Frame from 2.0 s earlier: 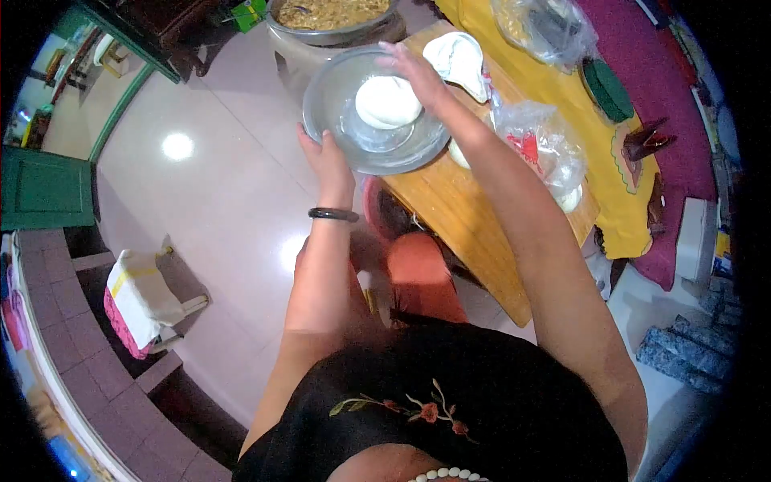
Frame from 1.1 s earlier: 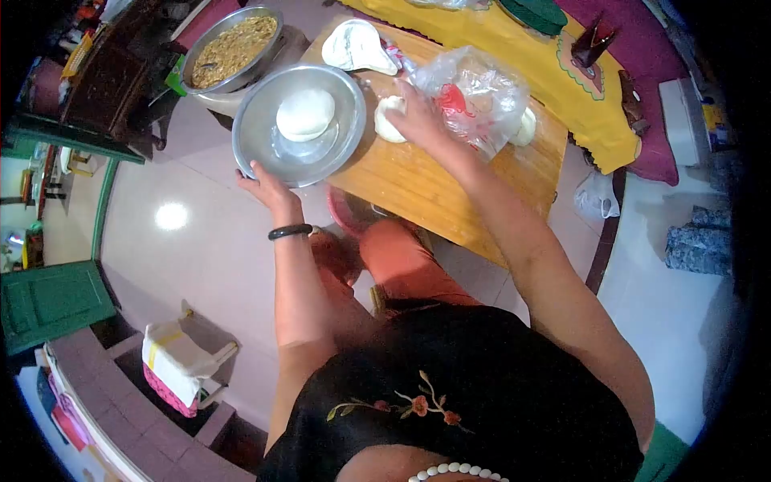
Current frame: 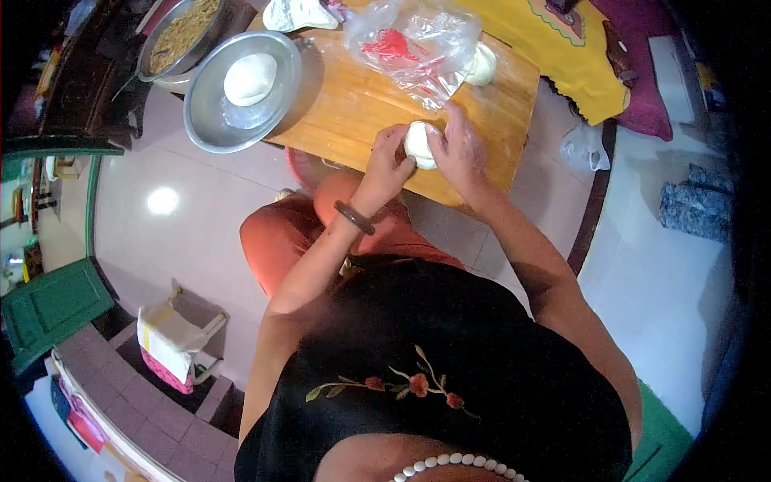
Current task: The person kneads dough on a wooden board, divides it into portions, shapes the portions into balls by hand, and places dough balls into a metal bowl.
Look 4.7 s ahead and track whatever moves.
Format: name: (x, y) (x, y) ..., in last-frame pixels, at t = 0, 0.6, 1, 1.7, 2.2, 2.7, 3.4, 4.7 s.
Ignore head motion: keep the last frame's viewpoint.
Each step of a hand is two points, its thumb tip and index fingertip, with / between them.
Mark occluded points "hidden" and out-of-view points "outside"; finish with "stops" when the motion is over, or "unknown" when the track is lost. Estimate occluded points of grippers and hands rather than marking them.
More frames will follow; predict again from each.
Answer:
small white dough ball: (422, 145) (380, 126) (403, 145) (424, 143) (386, 121) (430, 163) (456, 162) (457, 138)
left hand: (410, 160)/(410, 128) (375, 136)/(371, 126) (399, 143)/(400, 128) (406, 149)/(405, 131) (384, 143)/(371, 127) (425, 163)/(432, 146) (448, 165)/(448, 148) (456, 158)/(450, 151)
right hand: (431, 133)/(438, 111) (369, 104)/(381, 103) (399, 119)/(406, 109) (424, 99)/(421, 110) (388, 110)/(397, 104) (434, 128)/(436, 128) (466, 133)/(462, 138) (475, 121)/(483, 123)

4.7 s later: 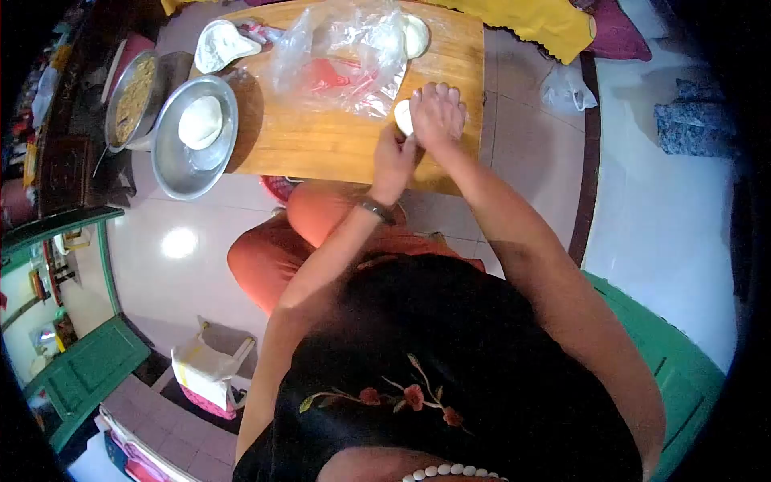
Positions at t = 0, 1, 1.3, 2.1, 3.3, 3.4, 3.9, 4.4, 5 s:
small white dough ball: (406, 118) (380, 137) (393, 157) (418, 159) (413, 126) (415, 123) (418, 139) (433, 137) (410, 130)
left hand: (411, 139)/(404, 133) (372, 143)/(362, 133) (386, 161)/(384, 143) (410, 157)/(419, 142) (414, 135)/(406, 128) (419, 136)/(410, 132) (412, 143)/(411, 128) (423, 145)/(413, 133) (412, 145)/(404, 139)
right hand: (417, 96)/(429, 95) (377, 104)/(379, 103) (395, 137)/(398, 133) (418, 131)/(422, 132) (421, 94)/(429, 95) (425, 89)/(430, 94) (423, 126)/(428, 123) (437, 92)/(431, 106) (413, 101)/(422, 100)

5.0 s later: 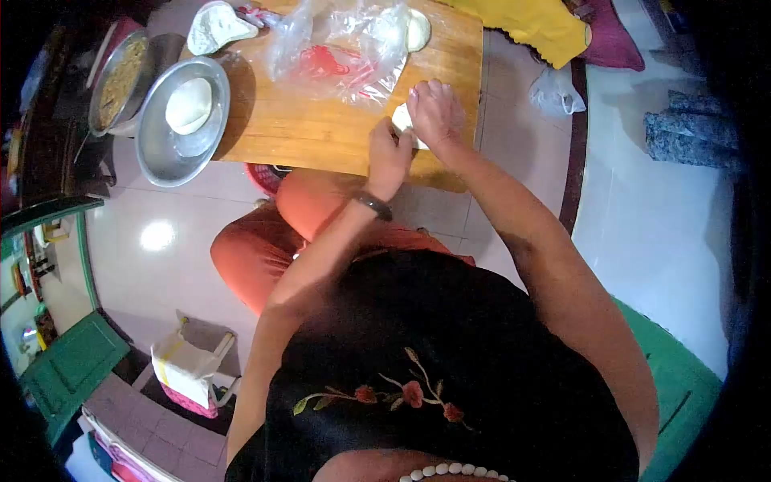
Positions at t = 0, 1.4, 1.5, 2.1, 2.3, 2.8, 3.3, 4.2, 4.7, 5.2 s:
small white dough ball: (407, 123) (411, 129) (411, 129) (423, 146) (396, 134) (431, 135) (411, 125) (401, 140) (399, 128) (414, 119)
left hand: (408, 138)/(400, 132) (415, 137)/(415, 120) (409, 130)/(403, 112) (414, 154)/(422, 136) (397, 147)/(395, 126) (419, 144)/(413, 118) (405, 136)/(398, 118) (394, 149)/(389, 114) (368, 149)/(359, 121) (388, 172)/(378, 150)
right hand: (412, 94)/(420, 94) (426, 112)/(430, 113) (418, 102)/(424, 104) (429, 118)/(432, 122) (403, 111)/(411, 110) (437, 91)/(428, 104) (416, 91)/(425, 92) (408, 118)/(413, 113) (395, 91)/(406, 89) (420, 95)/(429, 89)

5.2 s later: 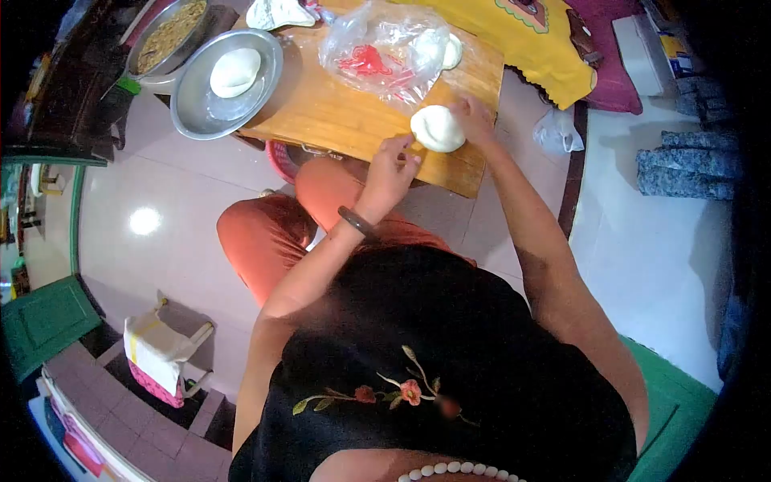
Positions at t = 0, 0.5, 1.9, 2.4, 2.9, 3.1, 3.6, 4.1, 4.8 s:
small white dough ball: (437, 128) (401, 136) (238, 95) (235, 97) (237, 98) (237, 99) (232, 93) (231, 96) (235, 103)
left hand: (418, 159)/(412, 140) (405, 124)/(411, 126) (227, 109)/(237, 86) (221, 113)/(234, 88) (225, 115)/(233, 88) (226, 117)/(227, 99) (228, 97)/(226, 92) (223, 106)/(218, 97) (219, 121)/(219, 102)
right hand: (447, 107)/(453, 105) (409, 147)/(409, 121) (282, 3)/outside (279, 1)/outside (222, 39)/(217, 44) (209, 49)/(203, 55) (208, 63)/(203, 69) (226, 55)/(216, 57) (228, 64)/(219, 65)

